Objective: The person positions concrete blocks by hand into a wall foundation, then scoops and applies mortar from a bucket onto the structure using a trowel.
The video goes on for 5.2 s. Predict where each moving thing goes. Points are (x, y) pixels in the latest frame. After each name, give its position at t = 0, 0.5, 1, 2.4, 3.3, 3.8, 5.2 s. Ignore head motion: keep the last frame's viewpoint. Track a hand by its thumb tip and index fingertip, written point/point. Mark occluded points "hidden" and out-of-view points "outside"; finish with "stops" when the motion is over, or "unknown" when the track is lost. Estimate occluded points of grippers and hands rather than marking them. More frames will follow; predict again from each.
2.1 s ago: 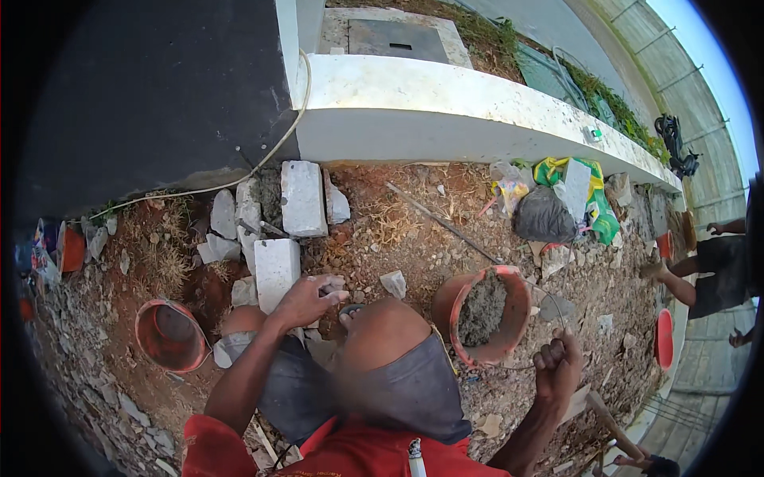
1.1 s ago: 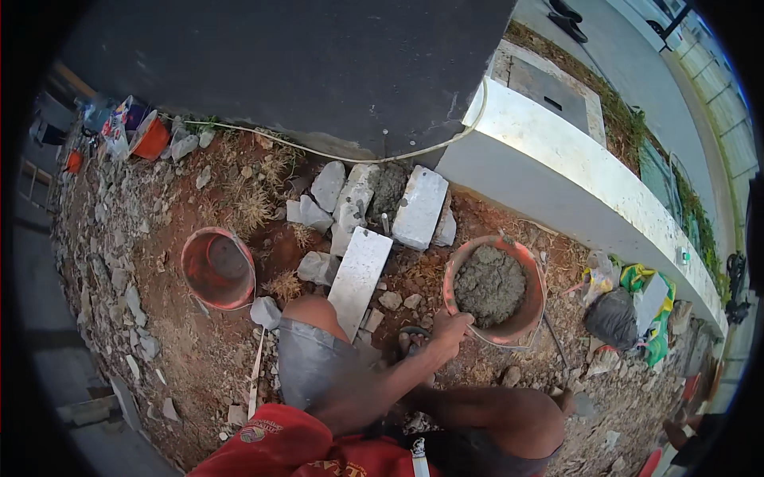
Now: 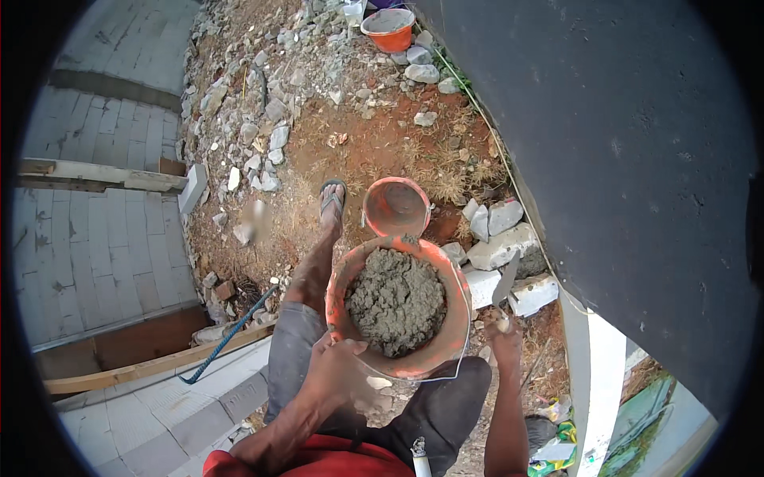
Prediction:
orange bucket of mortar: (398, 305) (323, 136) (278, 101) (430, 143) (451, 155) (454, 175) (456, 174)
wooden-handled trowel: (505, 290) (430, 195) (434, 196) (417, 214) (470, 301) (458, 217) (459, 205)
empty orange bucket: (396, 209) (396, 209) (398, 208) (390, 197) (453, 345) stops
left hand: (360, 344)/(353, 332) (282, 148)/(286, 145) (249, 113)/(254, 101) (421, 123)/(424, 119) (439, 133)/(462, 129) (456, 154)/(480, 157) (471, 165)/(483, 167)
right hand: (490, 326)/(493, 316) (424, 227)/(432, 232) (412, 223)/(433, 219) (386, 220)/(396, 229) (445, 310)/(445, 319) (439, 251)/(452, 257) (429, 229)/(440, 235)

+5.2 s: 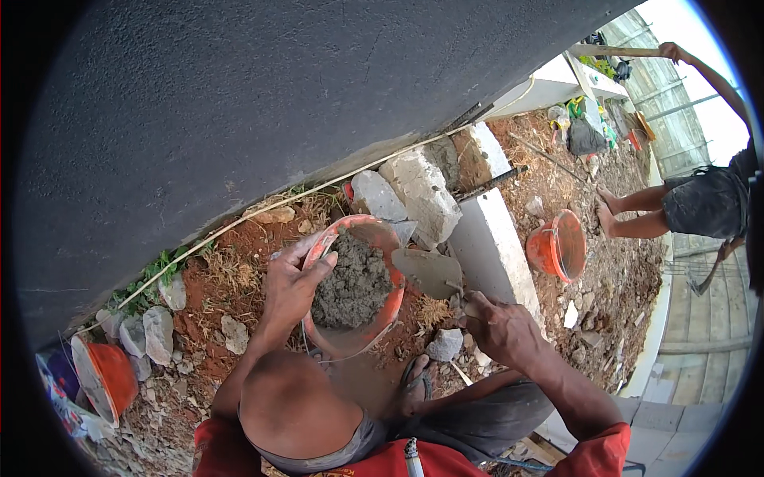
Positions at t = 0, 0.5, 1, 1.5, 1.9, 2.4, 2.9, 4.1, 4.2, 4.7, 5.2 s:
orange bucket of mortar: (352, 286) (351, 291) (338, 301) (312, 283) (313, 283) (348, 290) (349, 292) (316, 279) (317, 280) (314, 282) (321, 277)
wooden-handled trowel: (437, 277) (372, 311) (367, 314) (416, 247) (457, 228) (390, 280) (359, 313) (461, 204) (472, 198) (461, 176) (456, 205)
left hand: (333, 257)/(328, 234) (327, 274)/(325, 246) (305, 278)/(308, 251) (259, 254)/(264, 233) (263, 252)/(266, 232) (326, 260)/(322, 236) (328, 257)/(328, 237) (262, 247)/(266, 233) (262, 247)/(266, 233) (258, 254)/(263, 239) (274, 245)/(274, 228)
right hand: (467, 320)/(470, 299) (380, 325)/(384, 311) (383, 332)/(383, 312) (466, 272)/(441, 276) (493, 243)/(474, 248) (423, 306)/(418, 292) (367, 329)/(370, 314) (480, 227)/(471, 230) (473, 236)/(475, 229) (446, 214)/(467, 192) (449, 264)/(463, 239)

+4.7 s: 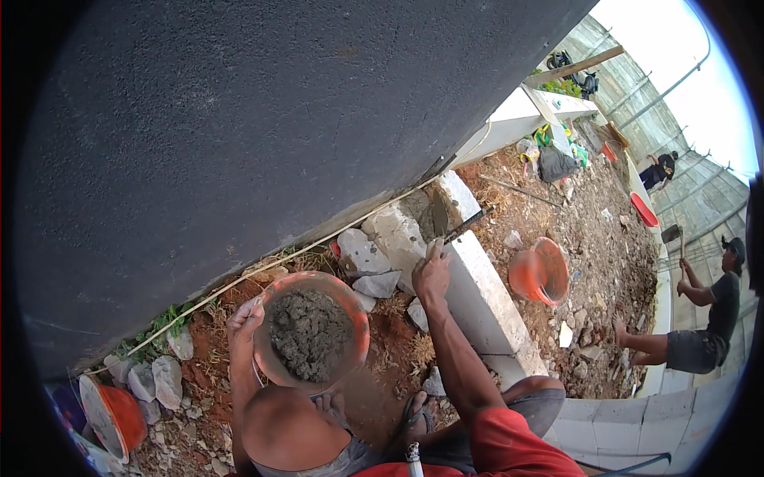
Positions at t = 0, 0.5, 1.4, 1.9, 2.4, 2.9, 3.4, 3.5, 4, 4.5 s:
orange bucket of mortar: (310, 332) (315, 326) (341, 337) (339, 335) (331, 332) (332, 324) (331, 324) (331, 323) (329, 324) (320, 320)
wooden-handled trowel: (436, 224) (429, 252) (369, 358) (383, 301) (326, 355) (386, 317) (351, 341) (351, 362) (342, 358) (404, 279)
left hand: (259, 308)/(261, 296) (272, 300)/(271, 285) (326, 309)/(326, 289) (327, 308)/(327, 290) (308, 308)/(309, 289) (314, 287)/(314, 274) (312, 288)/(313, 275) (314, 287)/(314, 275) (304, 287)/(306, 276) (278, 285)/(280, 271)
right hand: (425, 261)/(443, 238) (429, 305)/(440, 281) (398, 385)/(391, 370) (424, 340)/(408, 316) (351, 360)/(339, 371) (432, 361)/(416, 334) (382, 383)/(369, 357) (370, 378)/(359, 354) (363, 376)/(352, 362) (434, 316)/(419, 301)

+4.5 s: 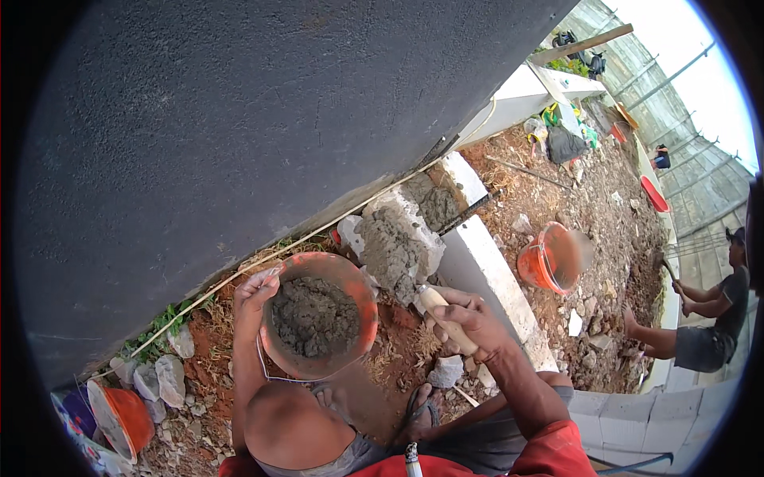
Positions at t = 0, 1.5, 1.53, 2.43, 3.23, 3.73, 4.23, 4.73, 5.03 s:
orange bucket of mortar: (318, 315) (315, 315) (316, 315) (315, 317) (344, 334) (343, 326) (329, 319) stops
wooden-handled trowel: (403, 272) (425, 219) (428, 215) (435, 260) (371, 342) (335, 361) (413, 281) (498, 180) (510, 191)
left hand: (273, 280)/(275, 265) (272, 281)/(275, 268) (272, 281)/(275, 268) (278, 284)/(279, 269) (334, 306)/(333, 283) (323, 295)/(323, 278) (292, 284)/(293, 269) stops
right hand: (435, 312)/(421, 295) (437, 259)/(444, 240) (436, 254)/(444, 237) (451, 316)/(455, 292) (393, 368)/(392, 352) (351, 385)/(347, 370) (435, 326)/(428, 312) (511, 218)/(518, 195) (507, 261)/(514, 235)

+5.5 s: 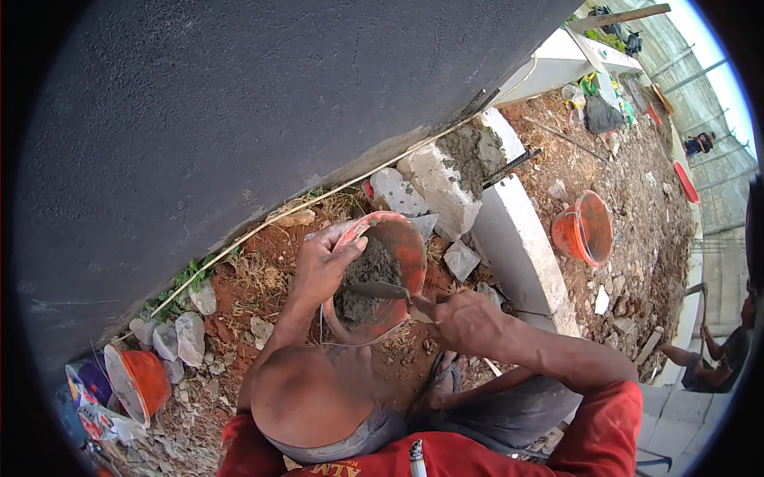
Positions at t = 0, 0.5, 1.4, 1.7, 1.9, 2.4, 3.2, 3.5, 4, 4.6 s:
orange bucket of mortar: (375, 278) (370, 289) (364, 274) (357, 270) (354, 269) (351, 269) (349, 270) (347, 272) (339, 272) (339, 272)
wooden-handled trowel: (387, 292) (388, 315) (375, 307) (475, 214) (558, 156) (561, 129) (498, 151) (499, 150) (501, 129) (504, 161)
long white cable: (334, 191) (334, 191) (334, 191) (334, 191) (334, 191) (334, 191) (334, 191) (334, 191) (352, 178) (368, 134)
left hand: (365, 239)/(365, 222) (361, 263)/(363, 240) (329, 238)/(331, 226) (314, 233)/(316, 222) (313, 233)/(315, 222) (305, 235)/(307, 226) (305, 237)/(307, 228) (302, 238)/(302, 228) (375, 177)/(363, 148) (381, 136)/(369, 132)
right hand: (441, 317)/(426, 287) (418, 338)/(410, 331) (402, 350)/(393, 330) (492, 278)/(488, 255) (561, 216)/(561, 194) (553, 191)/(565, 170) (474, 195)/(498, 171) (478, 182)/(488, 169) (499, 169)/(499, 150) (507, 200)/(498, 191)

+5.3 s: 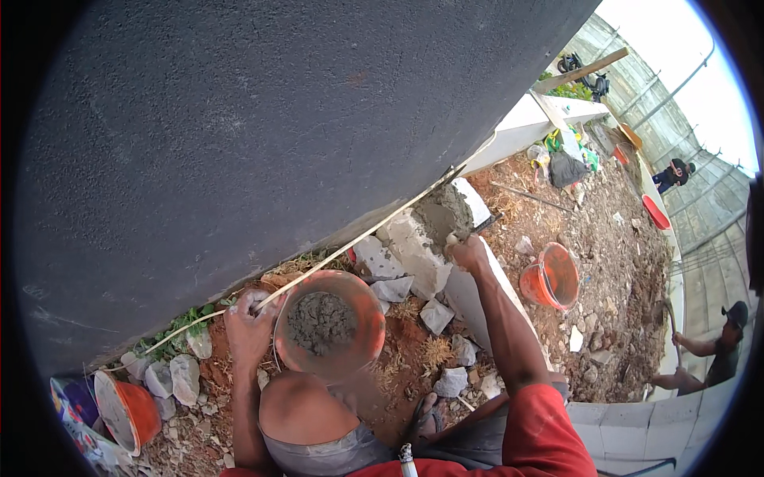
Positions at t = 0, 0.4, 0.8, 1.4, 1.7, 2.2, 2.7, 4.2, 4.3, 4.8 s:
orange bucket of mortar: (328, 324) (328, 324) (331, 326) (356, 341) (352, 344) (321, 321) (306, 316) (308, 317) (308, 317) (336, 327)
wooden-handled trowel: (441, 224) (435, 266) (378, 326) (385, 332) (344, 365) (353, 341) (486, 227) (460, 256) (457, 267) (350, 294)
long white cable: (275, 295) (273, 283) (277, 292) (316, 316) (305, 321) (255, 277) (242, 277) (249, 285) (251, 284) (303, 305)
left hand: (270, 303)/(268, 299) (266, 291)/(261, 291) (285, 291)/(278, 291) (338, 308)/(339, 303) (329, 316)/(331, 310) (268, 279)/(273, 280) (249, 278)/(254, 279) (254, 284)/(258, 282) (255, 283)/(259, 281) (313, 296)/(309, 287)
right hand: (447, 243)/(453, 244) (436, 283)/(424, 285) (412, 355)/(413, 344) (401, 369)/(404, 358) (359, 387)/(359, 388) (368, 374)/(353, 370) (455, 235)/(468, 236) (462, 284)/(469, 286) (462, 288)/(470, 290) (370, 332)/(369, 312)

